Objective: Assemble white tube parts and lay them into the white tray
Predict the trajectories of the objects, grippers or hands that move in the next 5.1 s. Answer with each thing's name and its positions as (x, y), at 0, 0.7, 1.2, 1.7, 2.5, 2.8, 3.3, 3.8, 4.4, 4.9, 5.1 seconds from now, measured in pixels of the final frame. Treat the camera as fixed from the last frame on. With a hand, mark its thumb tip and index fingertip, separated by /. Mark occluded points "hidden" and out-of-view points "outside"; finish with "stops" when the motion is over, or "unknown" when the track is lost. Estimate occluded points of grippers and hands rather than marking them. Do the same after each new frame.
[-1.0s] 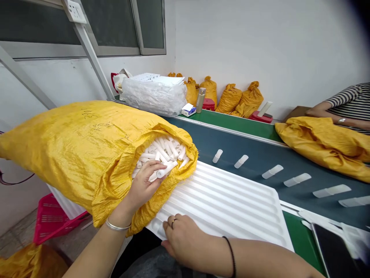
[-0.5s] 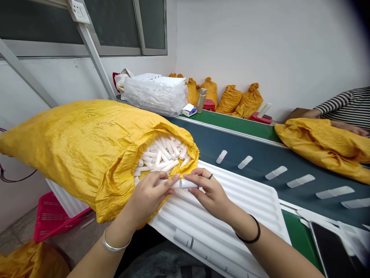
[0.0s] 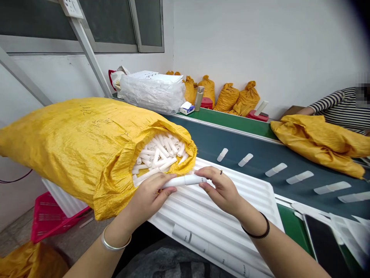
white inner tube: (175, 181) (205, 153) hidden hidden hidden hidden hidden hidden hidden hidden hidden
white printed tube shell: (195, 180) (206, 152) (237, 155) stops
white inner tube: hidden hidden hidden (160, 166) (177, 181) (184, 181) (186, 184) (207, 153) hidden hidden hidden
white printed tube shell: (182, 233) (182, 233) (182, 233) (181, 225) (201, 178) (204, 179) (206, 178) (210, 152) (217, 150) stops
white inner tube: hidden hidden hidden hidden hidden hidden hidden hidden (153, 166) (187, 180) (184, 180)
white printed tube shell: (199, 243) (199, 243) (199, 243) (199, 243) (199, 243) (199, 243) (199, 243) (199, 243) (199, 240) (207, 181) (205, 175)
left hand: (174, 188)/(177, 177) (158, 173)/(155, 159) (161, 165)/(161, 158) (165, 167)/(166, 159) (180, 187)/(183, 176) (178, 187)/(186, 175) (180, 191)/(189, 179) (153, 167)/(155, 162) (153, 168)/(155, 161) (181, 185)/(185, 176) (179, 186)/(185, 174)
right hand: (201, 184)/(195, 174) (201, 156)/(202, 152) (210, 158)/(211, 162) (184, 233)/(180, 223) (205, 181)/(198, 172) (206, 179)/(199, 175) (204, 187)/(197, 177) (204, 156)/(204, 153) (197, 226)/(199, 223) (205, 187)/(200, 179) (210, 182)/(200, 173)

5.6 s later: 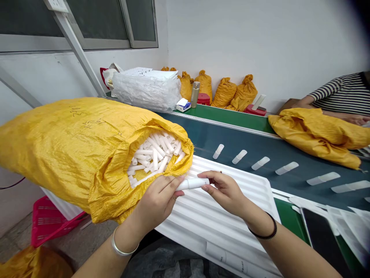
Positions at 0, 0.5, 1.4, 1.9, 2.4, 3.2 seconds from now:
white inner tube: (182, 185) (184, 187) (209, 150) hidden hidden hidden
white printed tube shell: (199, 183) (199, 184) (211, 148) (215, 150) stops
white inner tube: hidden hidden hidden (160, 159) (180, 177) (188, 191)
white printed tube shell: (216, 251) (216, 251) (216, 251) (214, 250) (214, 209) (209, 189)
left hand: (180, 192)/(187, 178) (180, 192)/(191, 179) (152, 164)/(157, 161) (165, 161)/(165, 155) (177, 175)/(171, 169) (190, 199)/(196, 185)
right hand: (202, 185)/(197, 176) (201, 182)/(195, 181) (206, 150)/(210, 151) (219, 270)/(214, 251) (210, 216)/(208, 206) (211, 186)/(204, 182)

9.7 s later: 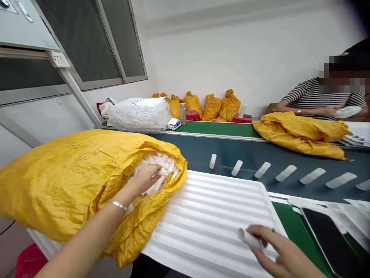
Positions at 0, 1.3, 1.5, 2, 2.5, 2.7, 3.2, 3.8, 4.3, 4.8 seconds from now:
white inner tube: (162, 172) (173, 202) (176, 201) (181, 206) (203, 158) (206, 161) hidden hidden hidden hidden
white printed tube shell: (250, 239) (193, 208) (193, 207) (190, 205) (203, 158) (206, 159) (213, 167) stops
white inner tube: hidden hidden hidden hidden hidden hidden hidden (151, 187) (176, 214) (181, 217)
white printed tube shell: hidden hidden hidden hidden hidden hidden hidden (265, 238) (209, 210) (201, 211)
left hand: (159, 176)/(161, 173) (180, 210)/(173, 178) (175, 209)/(180, 195) (179, 213)/(184, 199) (140, 185)/(144, 178) (138, 186)/(142, 182) (140, 191)/(144, 190) (153, 193)/(152, 183) (183, 223)/(178, 208) (180, 223)/(184, 209)
right hand: (253, 247)/(245, 235) (205, 207)/(196, 198) (207, 205)/(199, 196) (204, 206)/(197, 196) (200, 163)/(201, 161) (204, 163)/(208, 162) unknown

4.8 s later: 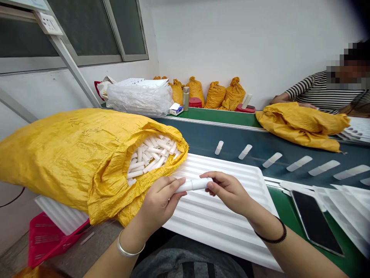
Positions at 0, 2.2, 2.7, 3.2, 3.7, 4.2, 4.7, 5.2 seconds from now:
white tray of printed tubes: hidden (234, 208) (234, 208) (234, 208) (223, 204) (217, 202) stops
white inner tube: hidden hidden hidden hidden hidden (170, 154) (220, 176) (208, 170)
white printed tube shell: hidden hidden hidden hidden hidden (250, 165) (240, 177) (223, 172)

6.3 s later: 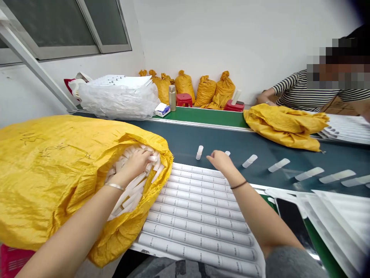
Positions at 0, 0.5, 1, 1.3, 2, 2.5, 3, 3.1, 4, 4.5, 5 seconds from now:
white inner tube: (153, 158) (174, 186) (184, 193) (189, 192) hidden hidden hidden hidden hidden hidden hidden
white printed tube shell: hidden (217, 169) (203, 189) (205, 190) (206, 172) (206, 159) stops
white inner tube: hidden hidden hidden hidden hidden hidden (156, 175) (167, 188) (181, 262) (162, 249) (194, 155)
white printed tube shell: hidden hidden hidden hidden hidden hidden (211, 172) (204, 183) (223, 272) (181, 243) (195, 153)
left hand: (150, 161)/(154, 158) (175, 192)/(178, 183) (186, 200)/(189, 185) (184, 197)/(190, 186) (168, 189)/(168, 170) (148, 170)/(144, 168) (156, 179)/(159, 173) (164, 190)/(168, 180) outside/(188, 246) (167, 260)/(174, 238) (123, 193)/(124, 190)
right hand: (208, 158)/(211, 160) (218, 176)/(215, 170) (210, 197)/(204, 187) (210, 194)/(203, 187) (191, 179)/(190, 174) (203, 158)/(207, 160) (212, 176)/(209, 171) (208, 187)/(204, 179) outside/(221, 260) (185, 253)/(177, 235) (190, 156)/(193, 154)

